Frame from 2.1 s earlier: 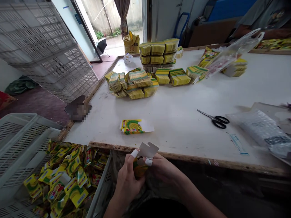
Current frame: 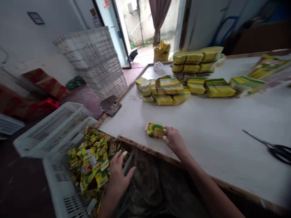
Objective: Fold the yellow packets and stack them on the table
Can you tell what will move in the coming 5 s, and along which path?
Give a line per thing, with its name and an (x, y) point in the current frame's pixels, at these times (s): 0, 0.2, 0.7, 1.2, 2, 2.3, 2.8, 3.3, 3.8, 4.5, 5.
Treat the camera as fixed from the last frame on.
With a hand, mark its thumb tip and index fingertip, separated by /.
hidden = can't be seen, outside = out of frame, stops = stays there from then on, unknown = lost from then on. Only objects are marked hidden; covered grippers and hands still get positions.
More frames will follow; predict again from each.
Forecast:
yellow carton packet: (156, 130) (154, 130) (155, 131) (154, 129) (155, 141) (144, 154) (145, 157) (154, 169) (164, 170) (156, 167) (156, 162)
left hand: (128, 164)/(122, 153) (125, 164)/(124, 158) (114, 159)/(113, 152) (100, 172)/(100, 162) (130, 164)/(128, 149) (133, 152)/(147, 146) (128, 157)/(148, 151) (149, 179)/(146, 146) (163, 178)/(161, 157) (155, 172)/(152, 158) (156, 170)/(152, 152)
right hand: (168, 136)/(162, 128) (167, 137)/(162, 128) (168, 138)/(163, 129) (168, 137)/(164, 127) (163, 153)/(164, 141) (154, 168)/(153, 154) (150, 172)/(150, 160) (164, 169)/(159, 171) (162, 162)/(154, 155) (164, 172)/(156, 154) (167, 169)/(156, 163)

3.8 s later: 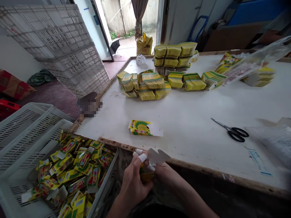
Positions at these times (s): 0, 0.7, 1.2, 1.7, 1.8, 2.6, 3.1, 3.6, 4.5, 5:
yellow carton packet: (147, 170) (139, 167) (140, 162) (91, 168) stops
yellow carton packet: (143, 128) (143, 128) (143, 128) (140, 127) (140, 127) (124, 160) (137, 158) (135, 156) (144, 171) (148, 174)
left hand: (148, 175)/(145, 155) (140, 171)/(137, 157) (141, 169)/(136, 151) (117, 167)/(110, 157) (126, 168)/(121, 159) unknown
right hand: (145, 161)/(138, 154) (148, 170)/(139, 153) (151, 166)/(140, 163) (153, 133)/(146, 126) (153, 134)/(146, 126) (130, 183)/(131, 161) (139, 170)/(138, 161) (142, 164)/(141, 162) (155, 163)/(156, 141) (147, 164)/(137, 154)

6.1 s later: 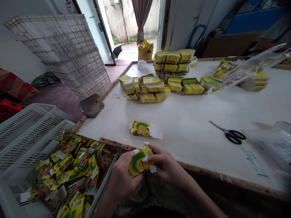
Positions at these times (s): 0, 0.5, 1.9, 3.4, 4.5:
yellow carton packet: (141, 162) (87, 160) stops
yellow carton packet: (143, 129) (140, 128) (121, 162) (134, 175) (138, 172)
right hand: (150, 168)/(143, 164) (151, 136)/(147, 126) (128, 179)/(126, 162) (144, 170)/(139, 178) (140, 176)/(133, 151)

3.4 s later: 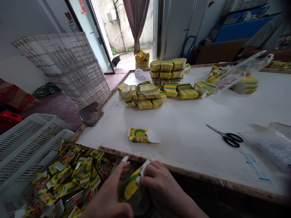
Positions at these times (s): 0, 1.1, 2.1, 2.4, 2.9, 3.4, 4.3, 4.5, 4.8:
yellow carton packet: (132, 184) (137, 181) (140, 171) (140, 171) (90, 171) (94, 171) stops
yellow carton packet: (141, 135) (141, 135) (141, 135) (141, 135) (141, 135) (139, 135) (117, 177) (127, 171) (134, 167)
left hand: (128, 210)/(125, 161) (146, 185)/(139, 164) (138, 182)/(136, 165) (138, 180)/(136, 164) (101, 173)/(82, 168) (142, 179)/(141, 168) (106, 174)/(123, 171) (113, 178)/(126, 165) (124, 168)/(127, 164)
right hand: (143, 178)/(138, 186) (139, 184)/(131, 159) (143, 181)/(139, 174) (145, 177)/(139, 171) (149, 145)/(147, 136) (150, 142)/(144, 132) (128, 202)/(127, 183) (135, 183)/(136, 176) (148, 168)/(145, 171)

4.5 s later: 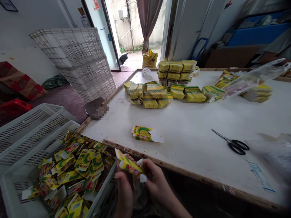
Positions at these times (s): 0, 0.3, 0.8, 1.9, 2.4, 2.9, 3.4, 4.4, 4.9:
yellow carton packet: (130, 165) (137, 162) (139, 168) (143, 176) (139, 174) (142, 169) hidden hidden hidden
yellow carton packet: (145, 134) (145, 134) (145, 134) (145, 134) (145, 134) (145, 134) (143, 133) (130, 162) (138, 174)
left hand: (118, 169)/(129, 159) (128, 162)/(131, 159) (145, 180)/(139, 159) (143, 180)/(138, 161) (140, 181)/(139, 163) (144, 178)/(140, 160) (103, 167)/(110, 164) unknown
right hand: (138, 177)/(139, 171) (151, 164)/(148, 167) (148, 170)/(151, 152) (148, 175)/(140, 158) (151, 181)/(139, 168) (149, 175)/(144, 169) (152, 139)/(149, 132) (137, 175)/(138, 166) (147, 173)/(141, 177)

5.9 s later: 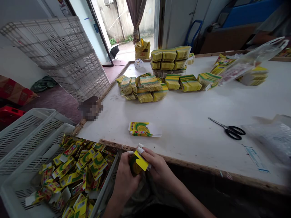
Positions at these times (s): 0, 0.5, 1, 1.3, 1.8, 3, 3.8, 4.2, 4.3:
yellow carton packet: (141, 129) (141, 129) (139, 128) (135, 132) (126, 157) (147, 169) (143, 162) (145, 164) (142, 164)
left hand: (139, 168)/(133, 154) (138, 171)/(136, 156) (114, 161)/(99, 153) (128, 165)/(122, 148) (114, 158)/(130, 148) (151, 174)/(145, 155) (143, 169)/(139, 151) (145, 174)/(144, 154) (144, 173)/(142, 151)
right hand: (146, 165)/(134, 152) (149, 167)/(140, 168) (151, 134)/(145, 126) (148, 142)/(144, 130) (135, 170)/(134, 157) (144, 160)/(138, 151) (156, 161)/(141, 154) (155, 167)/(145, 165) (150, 172)/(142, 158)

